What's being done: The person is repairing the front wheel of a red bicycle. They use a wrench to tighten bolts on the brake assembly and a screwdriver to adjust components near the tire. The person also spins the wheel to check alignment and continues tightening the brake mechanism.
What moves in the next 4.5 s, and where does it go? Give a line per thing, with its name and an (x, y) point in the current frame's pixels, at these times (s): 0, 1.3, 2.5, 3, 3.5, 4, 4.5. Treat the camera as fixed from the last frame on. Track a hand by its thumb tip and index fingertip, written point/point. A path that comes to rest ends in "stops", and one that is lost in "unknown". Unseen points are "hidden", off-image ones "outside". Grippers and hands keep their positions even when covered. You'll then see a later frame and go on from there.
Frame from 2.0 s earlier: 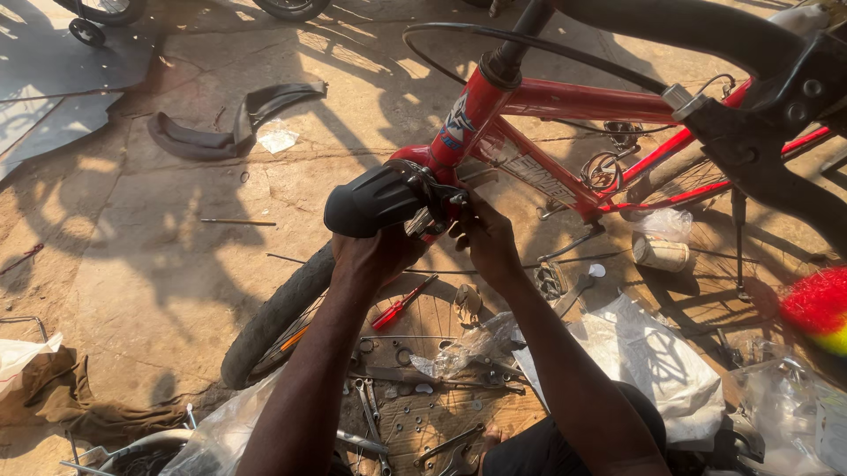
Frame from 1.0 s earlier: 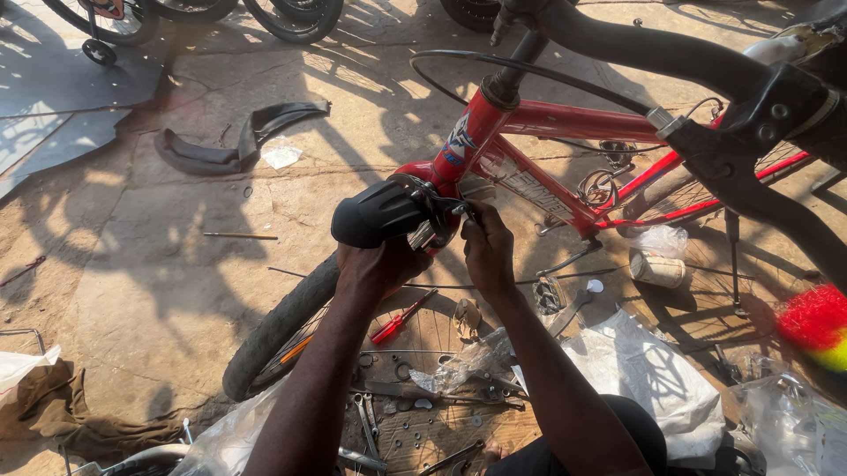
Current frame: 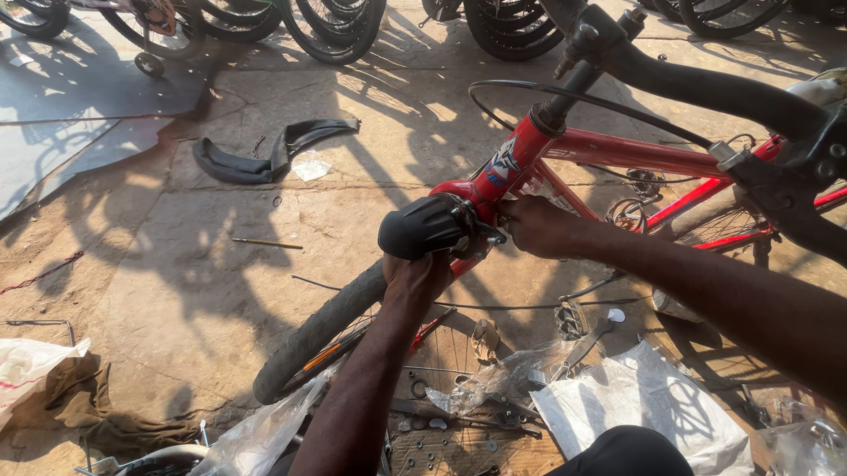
small silver open-end wrench: hidden (493, 288) (508, 280) (532, 252) (519, 285) (394, 287) hidden
red bicycle: (491, 184) (485, 177) (488, 164) (506, 182) (494, 178) (489, 185) (504, 187)
left hand: (466, 236)/(460, 213) (483, 236)/(466, 217) (410, 332)/(393, 299) (455, 413)/(422, 371) (373, 266)/(389, 263) (412, 290)/(413, 243) (429, 284)/(436, 257)
right hand: (506, 224)/(491, 220) (512, 305)/(507, 292) (503, 301)/(499, 282) (520, 270)/(513, 255) (516, 295)/(505, 288) (407, 303)/(397, 278) (414, 297)/(417, 282)

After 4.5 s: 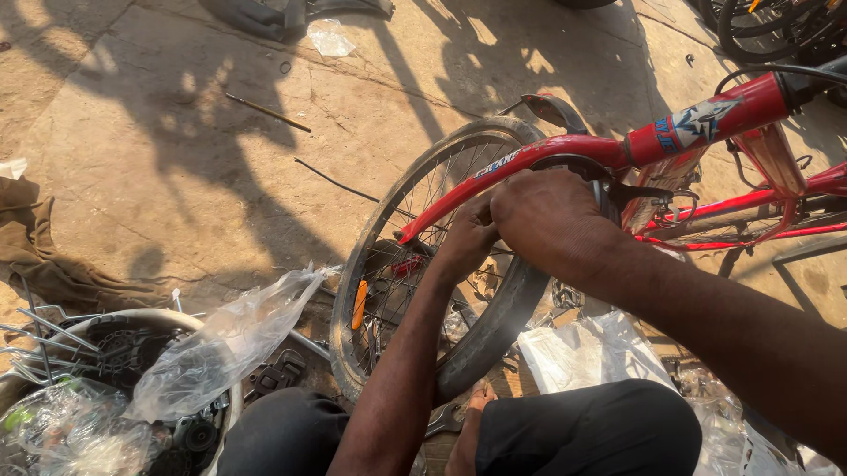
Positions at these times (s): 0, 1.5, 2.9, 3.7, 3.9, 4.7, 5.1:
small silver open-end wrench: hidden hidden (524, 190) (635, 119) (525, 163) (493, 195) (492, 192)
red bicycle: (642, 147) (634, 144) (667, 126) (606, 150) (666, 134) (650, 132) (647, 134)
left hand: (519, 217)/(521, 193) (518, 217)/(517, 205) (523, 230)/(522, 189) (528, 227)/(526, 193) (527, 229)/(523, 191) (533, 226)/(532, 209) (529, 219)/(534, 211)
right hand: (524, 226)/(525, 213) (499, 191)/(492, 179) (483, 168)/(514, 158) (632, 152)/(617, 149) (535, 174)/(529, 156) (522, 202)/(526, 192) (522, 204)/(529, 189)

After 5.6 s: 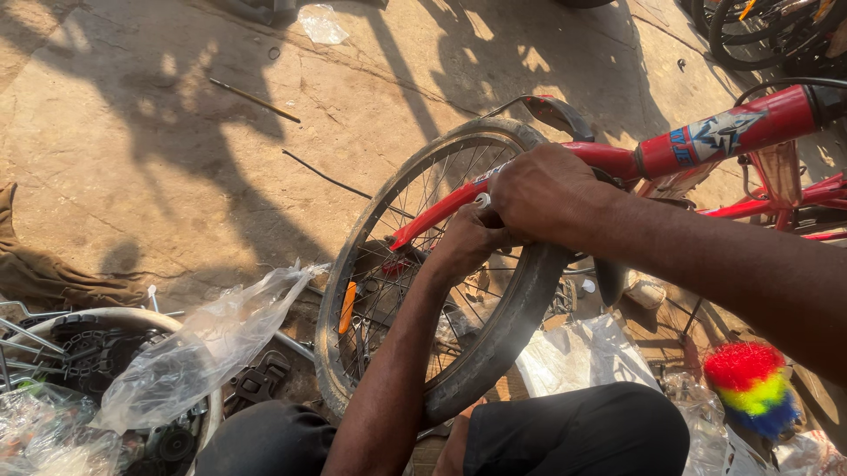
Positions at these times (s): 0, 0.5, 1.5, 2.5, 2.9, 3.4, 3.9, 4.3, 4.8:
small silver open-end wrench: (484, 202) (512, 162) (520, 164) (544, 186) (537, 193) (530, 198) (530, 194) (532, 188) (535, 179)
red bicycle: (655, 156) (661, 144) (708, 127) (734, 121) (727, 119) (695, 136) (705, 130) (656, 157) (698, 137)
left hand: (527, 235)/(522, 230) (507, 207)/(515, 191) (528, 237)/(528, 193) (528, 239)/(528, 196) (528, 238)/(526, 194) (528, 240)/(527, 197) (527, 238)/(527, 195) (524, 231)/(528, 193) (522, 228)/(527, 187)
right hand: (517, 216)/(524, 199) (516, 174)/(523, 166) (531, 171)/(522, 159) (562, 160)/(555, 162) (559, 167)/(550, 170) (554, 172)/(554, 162) (555, 165)/(543, 151) (545, 241)/(548, 221) (567, 186)/(564, 167)

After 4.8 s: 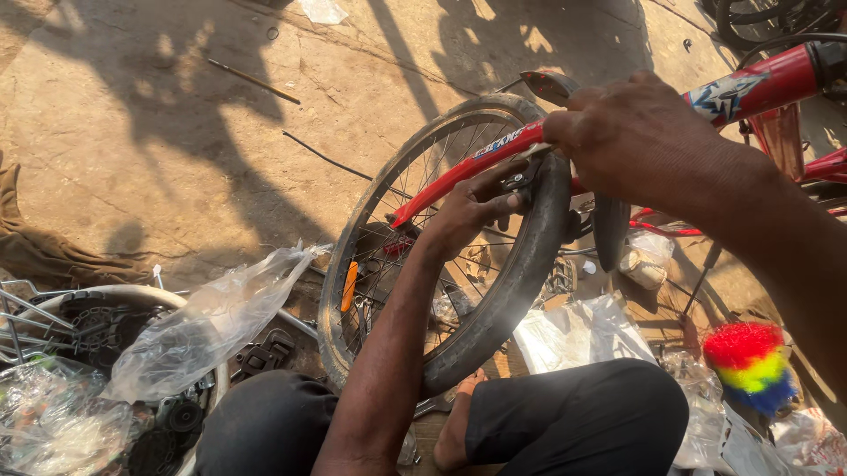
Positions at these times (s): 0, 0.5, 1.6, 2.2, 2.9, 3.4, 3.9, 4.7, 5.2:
small silver open-end wrench: (532, 152) (535, 172) (527, 179) (523, 183) (574, 98) (578, 133) (574, 163) (560, 167) (528, 180)
red bicycle: (699, 106) (689, 111) (677, 118) (665, 124) (610, 127) (587, 122) (598, 122) (582, 123) (705, 103)
left hand: (519, 203)/(524, 162) (520, 209)/(527, 166) (526, 208)/(530, 170) (529, 209)/(534, 165) (528, 190)/(537, 168) (523, 189)/(532, 171) (524, 185)/(533, 174) (540, 218)/(541, 165) (541, 216)/(539, 173)
right hand: (565, 158)/(562, 138) (559, 162)/(554, 156) (566, 185)/(549, 171) (562, 192)/(543, 175) (594, 100)/(595, 90) (602, 140)/(589, 130) (599, 166)/(592, 156) (589, 170)/(579, 155) (568, 178)/(550, 166)

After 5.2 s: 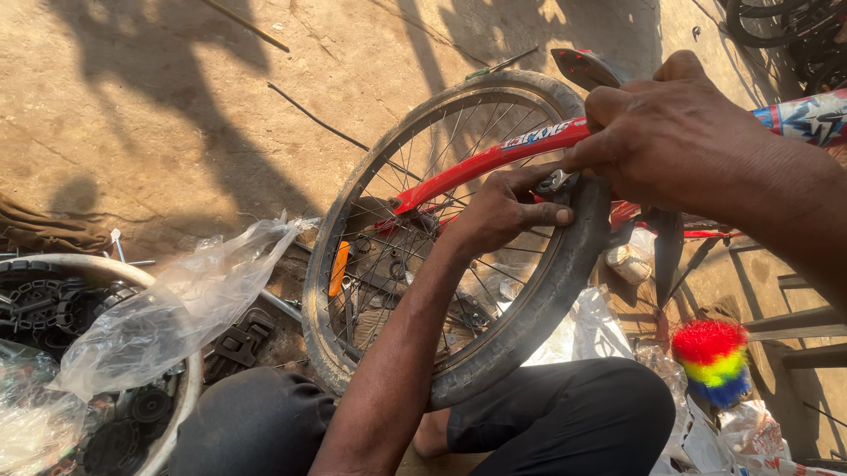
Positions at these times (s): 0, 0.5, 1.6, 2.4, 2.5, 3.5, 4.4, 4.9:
small silver open-end wrench: (560, 178) (564, 185) (553, 169) (553, 169) (554, 171) hidden (549, 159) (547, 157)
red bicycle: (770, 120) (816, 119) (723, 127) (710, 130) (711, 130) (618, 112) (702, 121) (710, 121)
left hand: (567, 220)/(566, 170) (561, 226)/(561, 175) (548, 206)/(549, 163) (549, 208)/(550, 162) (551, 210)/(550, 164) (487, 183)/(490, 138) (531, 193)/(533, 152) (536, 193)/(532, 153)
right hand: (607, 183)/(585, 166) (593, 168)/(577, 164) (574, 157)/(556, 159) (578, 162)/(562, 161) (574, 162)/(560, 161) (554, 125)/(555, 111) (582, 151)/(566, 144) (571, 144)/(552, 137)

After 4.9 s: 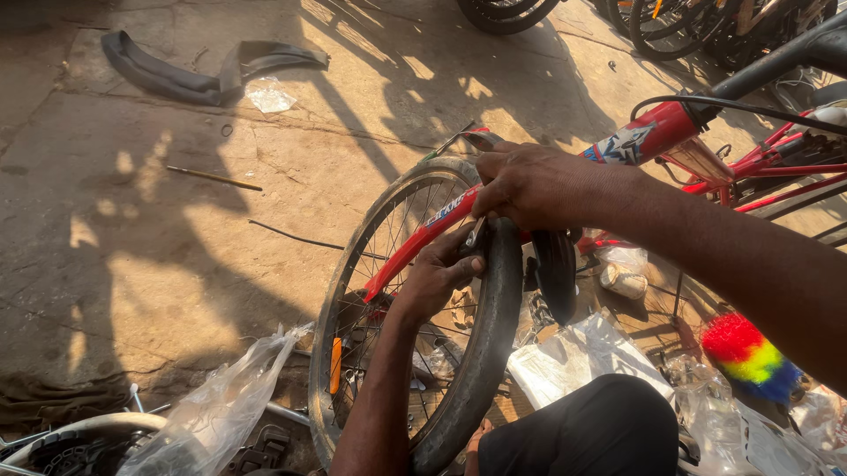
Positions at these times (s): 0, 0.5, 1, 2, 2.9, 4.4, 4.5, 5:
small silver open-end wrench: (475, 233) (472, 232) (467, 235) (532, 223) (652, 233) (567, 255) (570, 257) (538, 275)
red bicycle: (598, 156) (582, 161) (575, 165) (587, 165) (584, 160) (615, 142) (611, 131) (604, 152)
left hand: (484, 262)/(477, 225) (483, 259)/(476, 220) (473, 248)/(476, 216) (465, 237)/(477, 215) (453, 235)/(447, 224) (522, 275)/(513, 283) (502, 261)/(511, 276) (527, 256)/(531, 285)
right hand: (488, 218)/(474, 215) (488, 211)/(482, 197) (487, 221)/(484, 198) (555, 239)/(564, 229) (638, 265)/(651, 249) (575, 264)/(553, 255) (576, 273)/(553, 263) (543, 293)/(521, 294)

